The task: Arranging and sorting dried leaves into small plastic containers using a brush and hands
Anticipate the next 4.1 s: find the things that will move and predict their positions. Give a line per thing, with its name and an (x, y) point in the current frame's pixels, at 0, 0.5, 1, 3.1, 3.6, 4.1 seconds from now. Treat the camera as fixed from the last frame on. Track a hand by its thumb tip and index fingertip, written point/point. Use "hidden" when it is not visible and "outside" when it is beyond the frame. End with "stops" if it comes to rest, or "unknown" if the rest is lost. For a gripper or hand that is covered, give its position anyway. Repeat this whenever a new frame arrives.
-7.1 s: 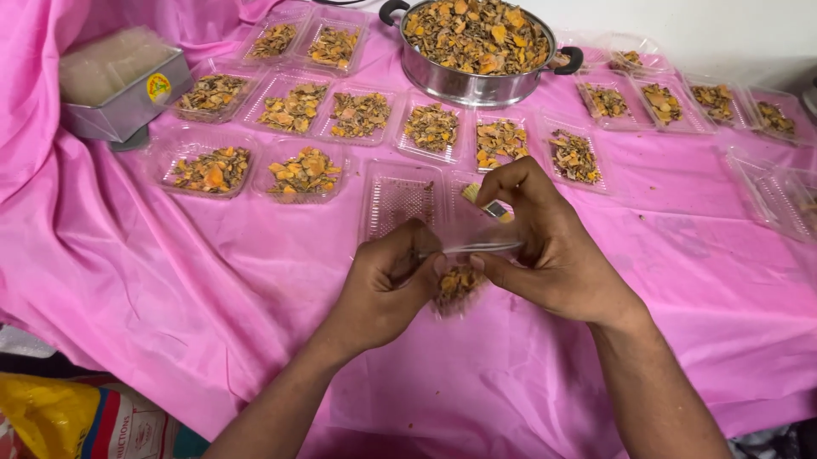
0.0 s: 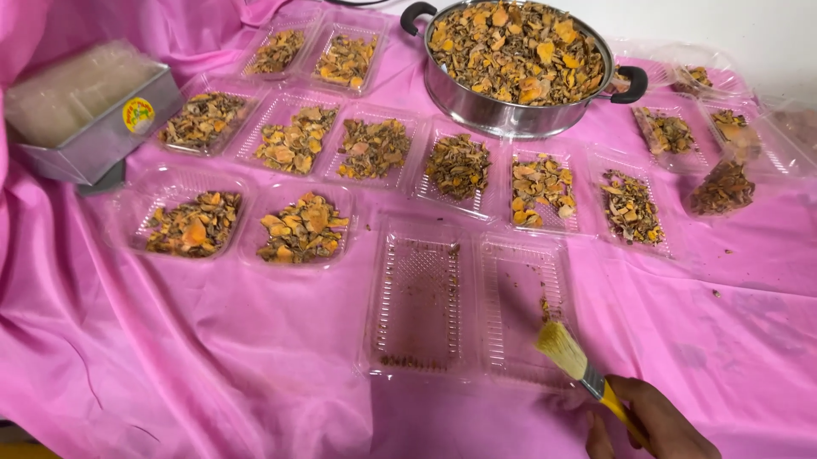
yellow-handled paintbrush: (586, 372) (608, 415) (627, 357) (633, 422) outside outside
empty clear plastic clamshell container: (471, 306) (471, 306) (471, 306) (454, 330) (429, 422) (213, 358)
right hand: (600, 421)/(587, 392) (611, 431)/(608, 388) (608, 379)/(606, 377) (564, 450)/(560, 396) outside outside/(530, 450)

